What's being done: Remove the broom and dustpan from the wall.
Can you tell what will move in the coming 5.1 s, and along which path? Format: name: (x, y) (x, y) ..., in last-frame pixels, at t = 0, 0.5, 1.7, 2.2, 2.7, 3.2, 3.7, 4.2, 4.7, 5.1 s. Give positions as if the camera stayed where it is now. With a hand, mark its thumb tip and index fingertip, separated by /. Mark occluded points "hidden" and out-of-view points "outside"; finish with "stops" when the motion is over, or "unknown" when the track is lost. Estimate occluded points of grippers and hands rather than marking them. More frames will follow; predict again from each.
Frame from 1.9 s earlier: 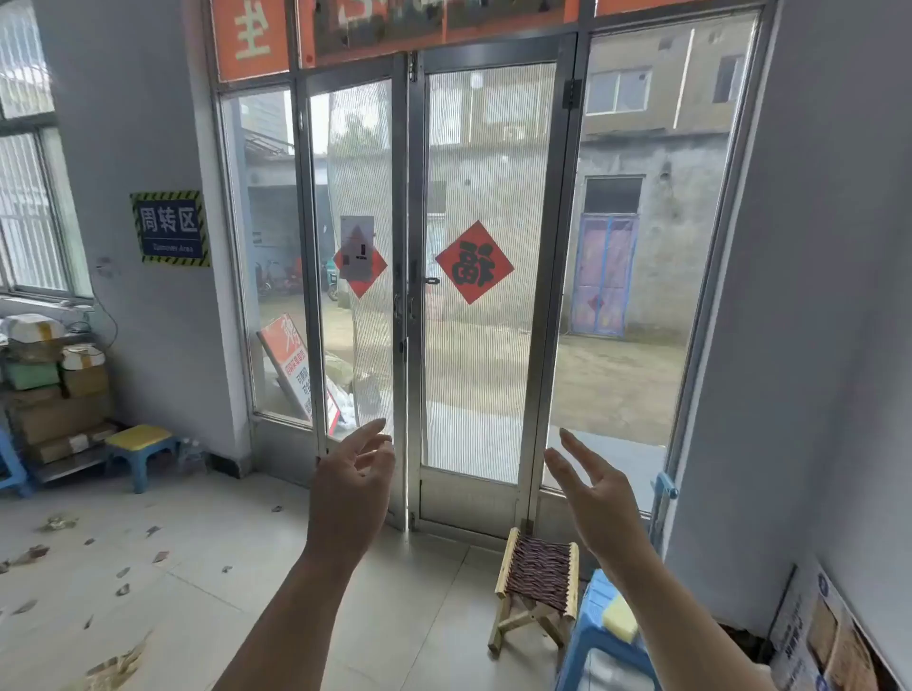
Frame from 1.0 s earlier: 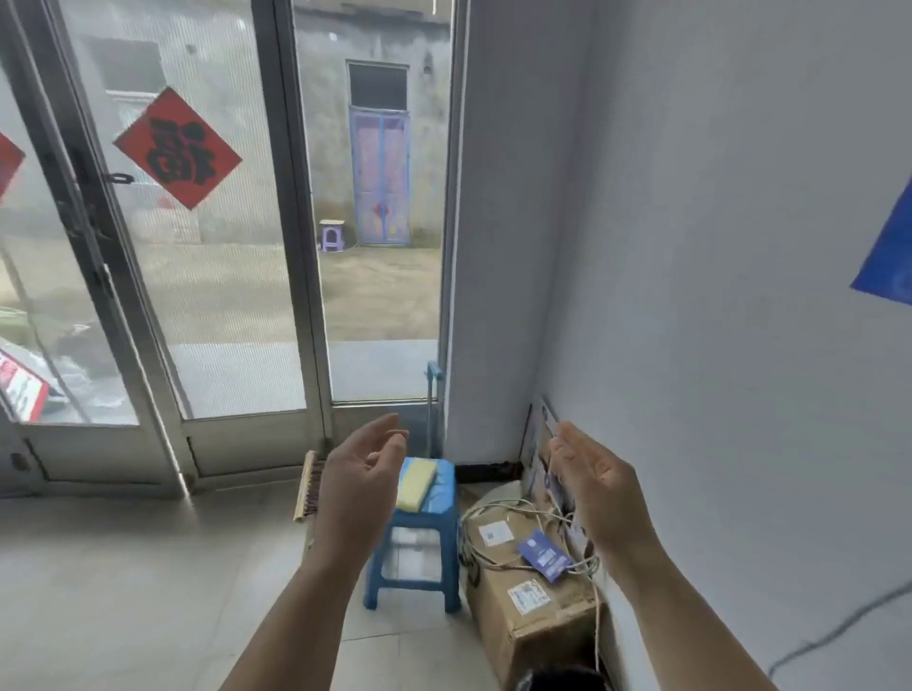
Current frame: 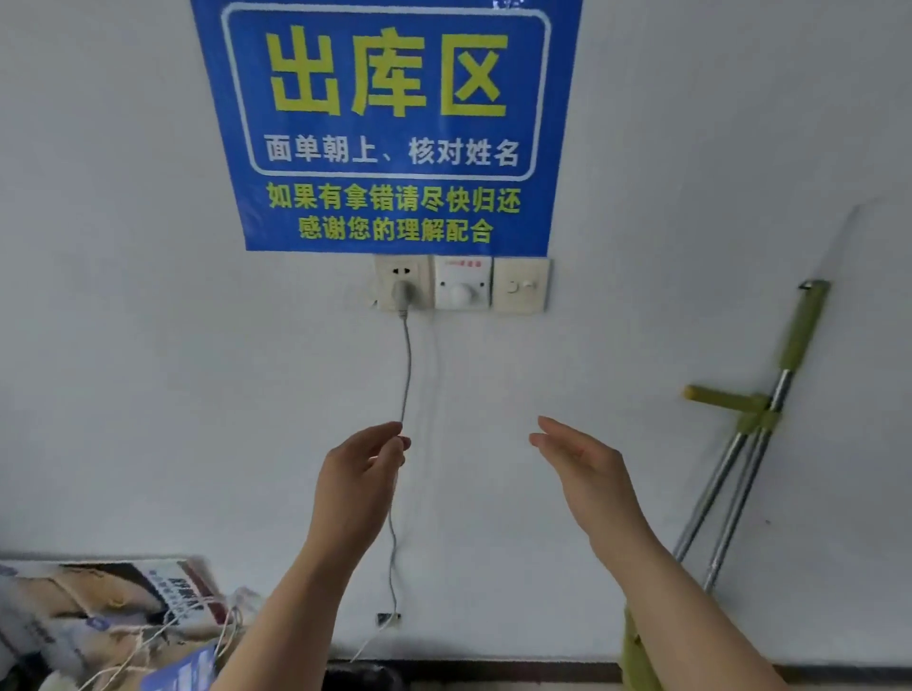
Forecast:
green broom with steel handle: (741, 506) (741, 506) (741, 506) (724, 472) (721, 473) (728, 485) (730, 504) (720, 551) (728, 641) outside
green long-handled dustpan: (670, 584) (670, 584) (670, 584) (670, 584) (774, 462) (784, 496) (795, 526) (738, 539) (690, 588) (716, 664)
left hand: (390, 448)/(403, 425) (608, 431)/(615, 414) (791, 302)/(787, 300) (768, 358)/(765, 358) (720, 412)/(725, 400) (754, 428)/(747, 429) (777, 444)/(764, 446) (761, 475)/(746, 474) (772, 541)/(744, 533) (826, 640)/(786, 608)
right hand: (539, 436)/(534, 414) (766, 452)/(762, 431) (847, 263)/(840, 260) (841, 256)/(838, 259) (847, 241)/(851, 240) (878, 240)/(879, 239) (889, 292)/(885, 296) (829, 386)/(818, 420) (846, 473)/(825, 506) outside/(889, 598)

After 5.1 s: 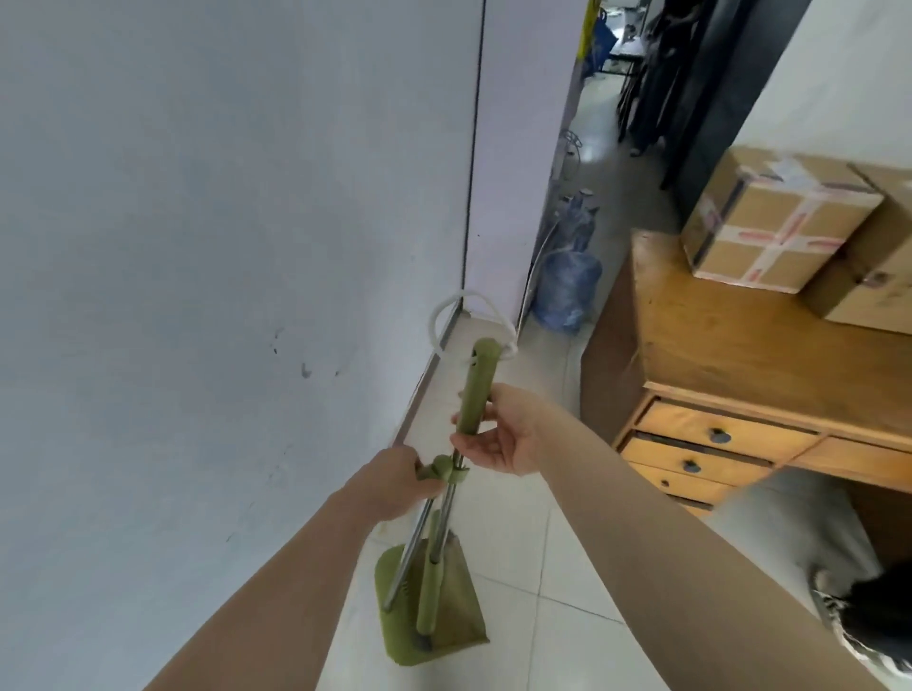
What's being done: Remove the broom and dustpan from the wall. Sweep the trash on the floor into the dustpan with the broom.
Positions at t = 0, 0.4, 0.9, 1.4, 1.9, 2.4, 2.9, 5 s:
green broom with steel handle: (447, 506) (560, 598) outside outside outside hidden hidden hidden
green long-handled dustpan: (410, 584) (522, 647) outside outside outside outside hidden hidden
left hand: (444, 482)/(411, 491) (590, 572)/(555, 567) outside outside outside unknown
right hand: (457, 394)/(453, 424) (643, 516)/(655, 530) outside outside unknown

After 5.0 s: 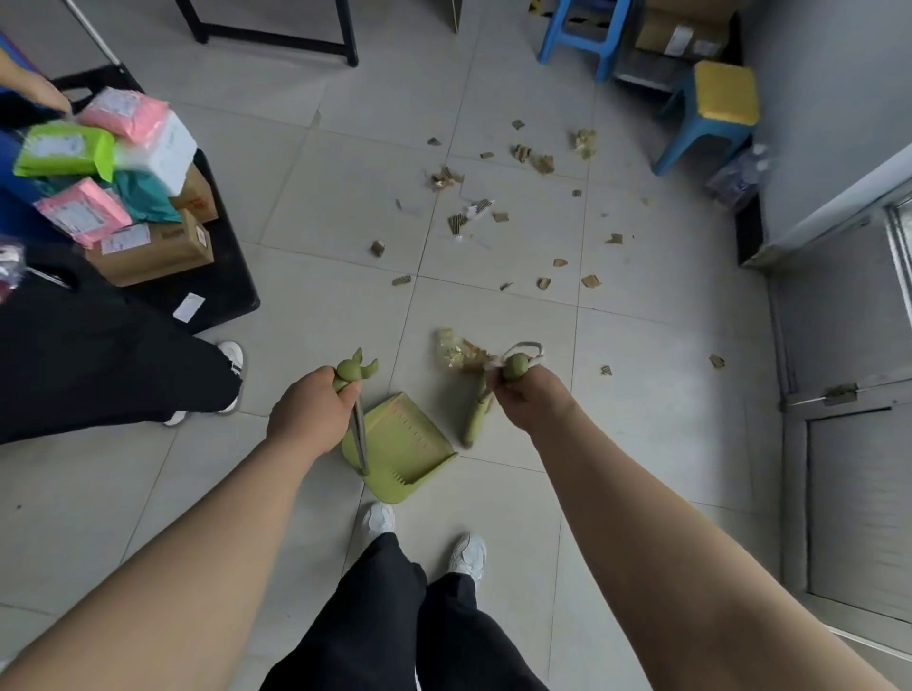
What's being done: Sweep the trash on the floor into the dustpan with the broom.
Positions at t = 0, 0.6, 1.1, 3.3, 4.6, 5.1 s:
green broom with steel handle: (484, 402) (446, 314) (413, 291) (649, 242) (862, 257) (761, 191)
green long-handled dustpan: (392, 445) (337, 385) (350, 362) (571, 234) (767, 230) (715, 218)
left hand: (353, 376)/(336, 396) (308, 336)/(291, 352) (318, 311)/(306, 324) (572, 186)/(554, 188) (750, 179)/(726, 188) (687, 165)/(667, 176)
right hand: (506, 372)/(507, 362) (480, 332)/(475, 321) (451, 290)/(442, 280) (668, 255)/(677, 244) (843, 269)/(858, 254) (757, 205)/(765, 191)

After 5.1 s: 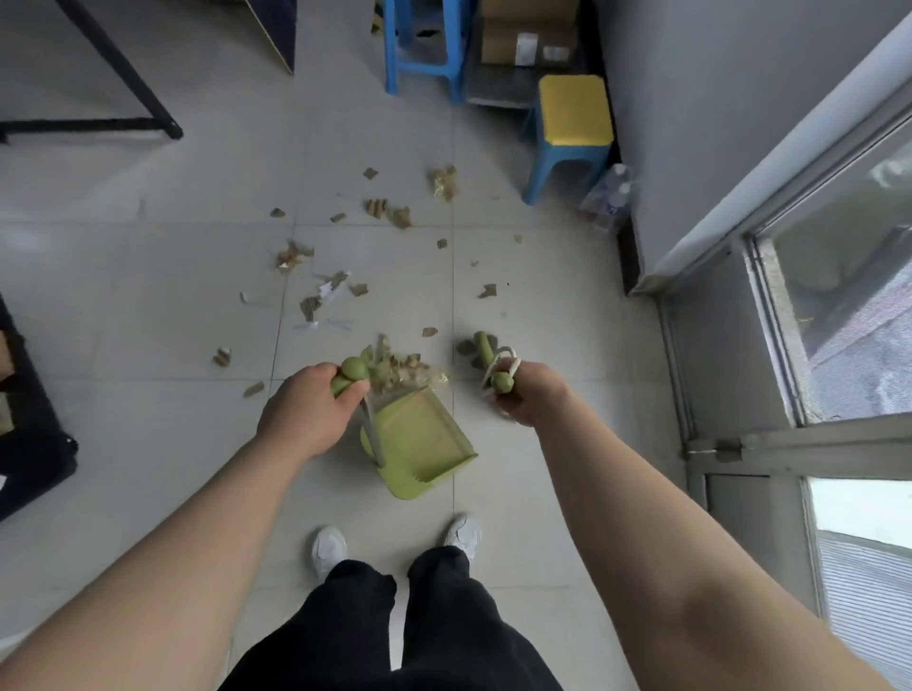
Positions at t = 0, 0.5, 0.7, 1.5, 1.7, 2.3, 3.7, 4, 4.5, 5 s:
green broom with steel handle: (492, 363) (396, 390) (372, 410) (160, 371) (91, 365) outside (115, 228) (37, 214) (96, 191) (65, 126)
green long-handled dustpan: (412, 439) (267, 474) (196, 484) (17, 514) outside outside (12, 323) outside outside outside
cardboard and tape scraps: (363, 299) (363, 299) (363, 299) (95, 339) (56, 354) (367, 307) stops
left hand: (362, 377)/(341, 395) (201, 407)/(186, 426) (140, 424)/(113, 446) outside outside outside outside outside outside outside
right hand: (494, 377)/(491, 367) (413, 380)/(413, 379) (380, 393)/(371, 387) (193, 368)/(169, 357) (133, 365)/(110, 358) (10, 378)/outside (138, 204)/(143, 200) (77, 198)/(66, 188) (129, 173)/(128, 166) (103, 112)/(93, 96)

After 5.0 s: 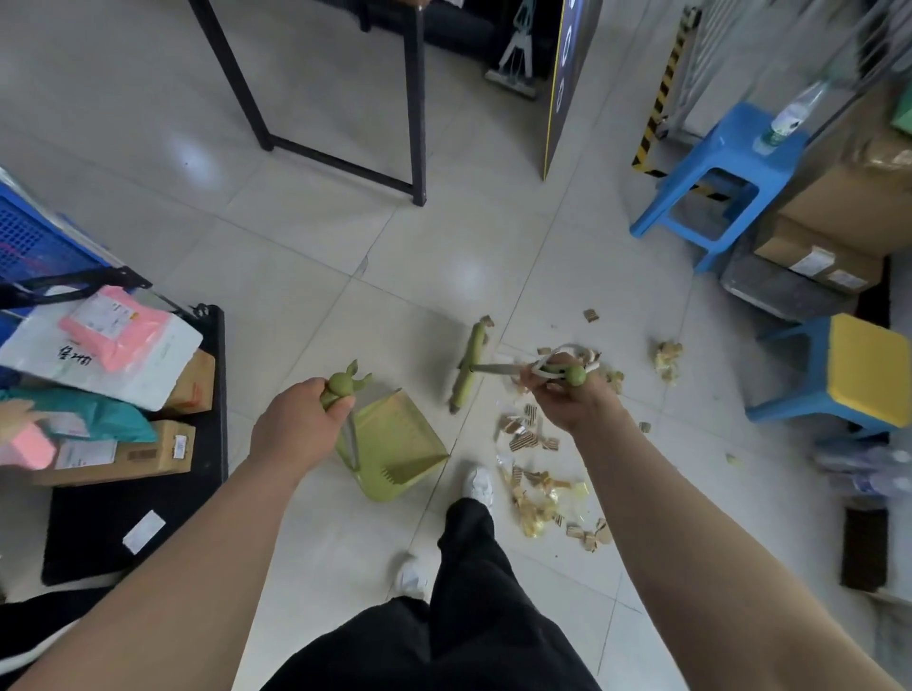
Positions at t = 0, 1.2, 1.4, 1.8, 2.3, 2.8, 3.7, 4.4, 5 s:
green broom with steel handle: (493, 368) (585, 300) (580, 266) (561, 256) (577, 282) (601, 208) (692, 281) (719, 194) (718, 243)
green long-handled dustpan: (388, 442) (471, 283) (476, 258) (467, 219) (478, 203) (516, 185) (611, 201) (655, 138) (688, 118)
left hand: (347, 390)/(333, 403) (438, 229)/(423, 240) (448, 205)/(432, 213) (455, 167)/(440, 172) (481, 151)/(465, 157) (513, 133)/(500, 138) (631, 151)/(613, 153) (673, 101)/(659, 91) (728, 92)/(712, 94)
right hand: (537, 366)/(547, 361) (628, 301)/(621, 297) (620, 277)/(606, 267) (603, 277)/(591, 282) (611, 299)/(606, 291) (615, 231)/(608, 226) (727, 306)/(723, 298) (737, 213)/(737, 220) (733, 265)/(714, 281)

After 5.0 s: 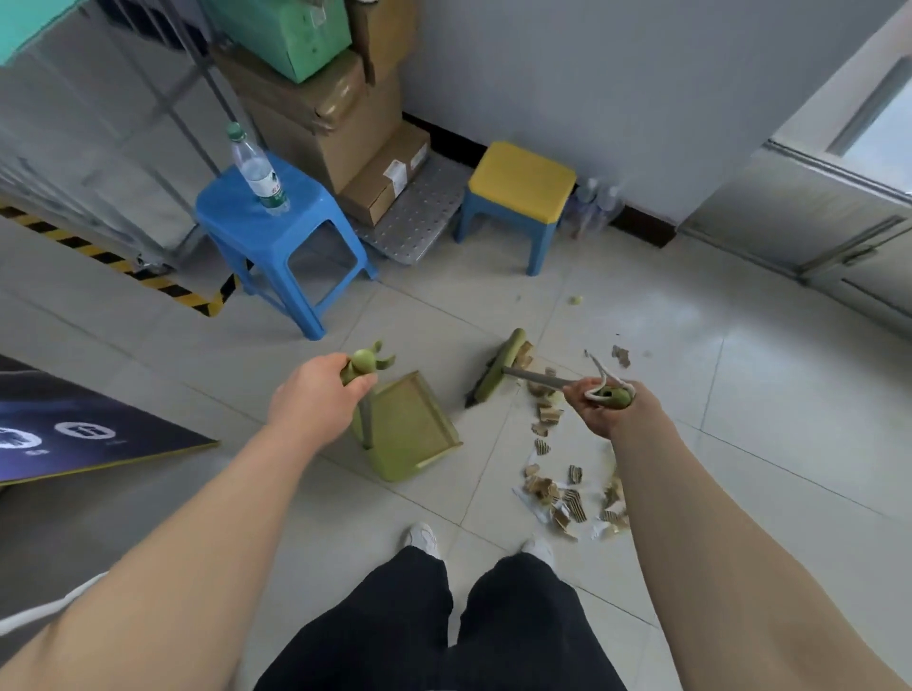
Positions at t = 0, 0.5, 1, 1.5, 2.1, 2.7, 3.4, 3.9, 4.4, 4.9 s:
green broom with steel handle: (530, 376) (557, 304) (582, 261) (672, 287) (643, 212) (651, 269) (693, 224) (724, 227) (798, 307) (826, 216)
green long-handled dustpan: (402, 425) (448, 362) (503, 278) (567, 263) (584, 212) (578, 177) (610, 173) (667, 180) (716, 205) (752, 181)
left hand: (373, 366)/(356, 377) (416, 300)/(397, 302) (482, 228)/(464, 238) (556, 201)/(537, 205) (578, 153)/(560, 157) (594, 130)/(580, 132) (633, 122)/(614, 126) (685, 129)/(666, 131) (745, 151)/(726, 150) (777, 130)/(758, 131)
right hand: (596, 390)/(582, 394) (604, 318)/(583, 323) (637, 268)/(624, 268) (719, 298)/(717, 282) (673, 223)/(651, 238) (686, 291)/(668, 304) (717, 252)/(718, 242) (750, 252)/(751, 247) (837, 347)/(844, 335) (832, 248)/(815, 238)

